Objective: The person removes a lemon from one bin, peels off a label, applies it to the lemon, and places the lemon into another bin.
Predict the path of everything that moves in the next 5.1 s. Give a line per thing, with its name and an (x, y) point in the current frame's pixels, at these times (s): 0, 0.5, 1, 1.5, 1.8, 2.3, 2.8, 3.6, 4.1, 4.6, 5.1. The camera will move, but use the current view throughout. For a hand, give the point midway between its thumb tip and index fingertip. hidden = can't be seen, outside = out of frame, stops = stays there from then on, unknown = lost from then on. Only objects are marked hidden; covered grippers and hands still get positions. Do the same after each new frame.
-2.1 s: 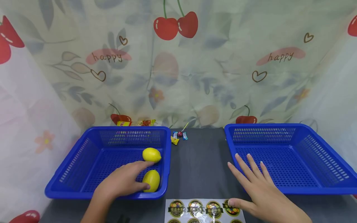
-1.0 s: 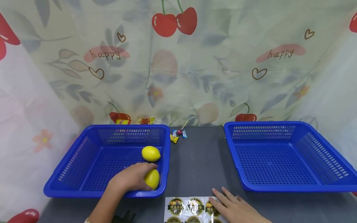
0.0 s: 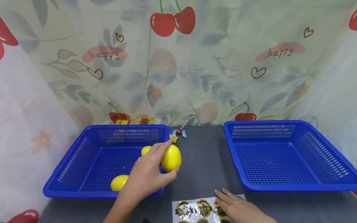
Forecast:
yellow lemon: (171, 159) (202, 175) (200, 175) stops
round black and gold label: (184, 210) (187, 208) (187, 208) (187, 208) (187, 208) (187, 207) (190, 209) (201, 181) (201, 170) stops
left hand: (176, 153) (206, 170) (203, 170) (198, 173) (189, 202) (189, 204) (188, 204) (198, 170) (198, 160) (197, 162) (196, 163)
right hand: (215, 208) (217, 208) (217, 208) (216, 207) (219, 207) (219, 207) (219, 206) (205, 179) (197, 168) stops

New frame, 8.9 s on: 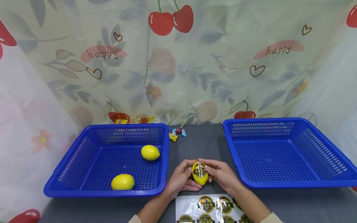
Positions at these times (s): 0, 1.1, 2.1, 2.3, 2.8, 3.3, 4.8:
yellow lemon: (200, 174) (202, 174) (242, 137) (239, 143) stops
round black and gold label: (200, 170) (202, 173) (242, 136) (238, 140) (235, 141) (238, 141) (238, 141)
left hand: (194, 162) (195, 165) (202, 174) (203, 176) (203, 176) (203, 177) (161, 157)
right hand: (201, 161) (196, 171) (236, 139) (234, 144) (230, 143) (231, 137) (231, 210)

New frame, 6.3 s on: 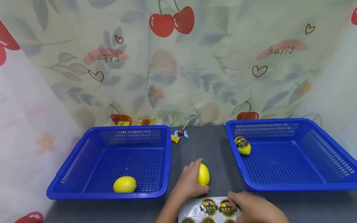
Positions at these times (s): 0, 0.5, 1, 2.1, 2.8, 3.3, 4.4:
yellow lemon: (203, 175) (204, 173) (204, 173) (199, 172) (189, 173) stops
round black and gold label: (209, 206) (209, 206) (209, 206) (209, 206) (211, 205) (212, 207) (195, 206)
left hand: (205, 171) (207, 171) (207, 171) (203, 169) (210, 200) (207, 199) (200, 206)
right hand: (236, 212) (235, 213) (233, 214) (232, 215) (232, 215) (232, 214) (187, 167)

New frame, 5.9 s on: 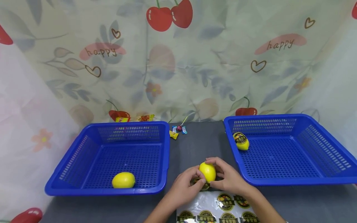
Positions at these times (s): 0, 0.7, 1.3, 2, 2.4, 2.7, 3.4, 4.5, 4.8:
yellow lemon: (208, 172) (208, 176) (205, 176) (201, 173) (201, 173) (201, 173) (199, 174) stops
round black and gold label: (204, 185) (205, 185) (200, 182) (199, 179) (198, 177) (198, 175) stops
left hand: (204, 178) (205, 178) (200, 173) (198, 171) (197, 169) (197, 166) stops
right hand: (205, 170) (204, 165) (200, 169) (202, 164) (198, 168) (197, 169) (197, 170) (198, 164) (199, 164)

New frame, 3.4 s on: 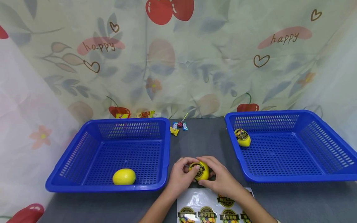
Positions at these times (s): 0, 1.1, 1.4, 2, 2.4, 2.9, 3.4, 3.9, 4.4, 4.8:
yellow lemon: (200, 171) (201, 173) (201, 173) (202, 172) (202, 171) (204, 170) (205, 171) (205, 170) (218, 158) (262, 145)
round black and gold label: (197, 170) (198, 170) (199, 170) (201, 169) (201, 168) (203, 167) (204, 167) (203, 168) (219, 158) (261, 143)
right hand: (198, 167) (199, 161) (200, 161) (202, 161) (203, 160) (204, 158) (205, 157) (201, 167) (215, 155) (254, 143)

